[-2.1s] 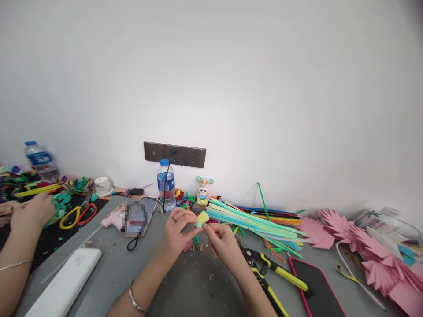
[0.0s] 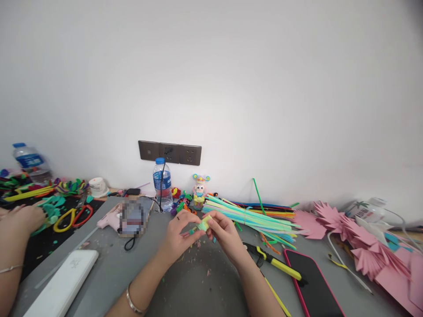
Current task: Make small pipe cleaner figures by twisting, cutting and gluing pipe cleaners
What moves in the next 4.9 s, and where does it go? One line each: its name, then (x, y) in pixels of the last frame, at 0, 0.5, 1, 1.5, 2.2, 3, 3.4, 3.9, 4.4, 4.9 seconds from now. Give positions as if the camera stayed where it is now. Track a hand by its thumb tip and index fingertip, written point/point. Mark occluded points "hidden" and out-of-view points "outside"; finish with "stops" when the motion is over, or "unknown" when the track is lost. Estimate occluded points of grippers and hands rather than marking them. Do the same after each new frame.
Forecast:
left hand: (203, 230)/(201, 226) (203, 231)/(202, 227) (202, 232)/(204, 229) (202, 232)/(206, 230) (203, 233)/(207, 232) stops

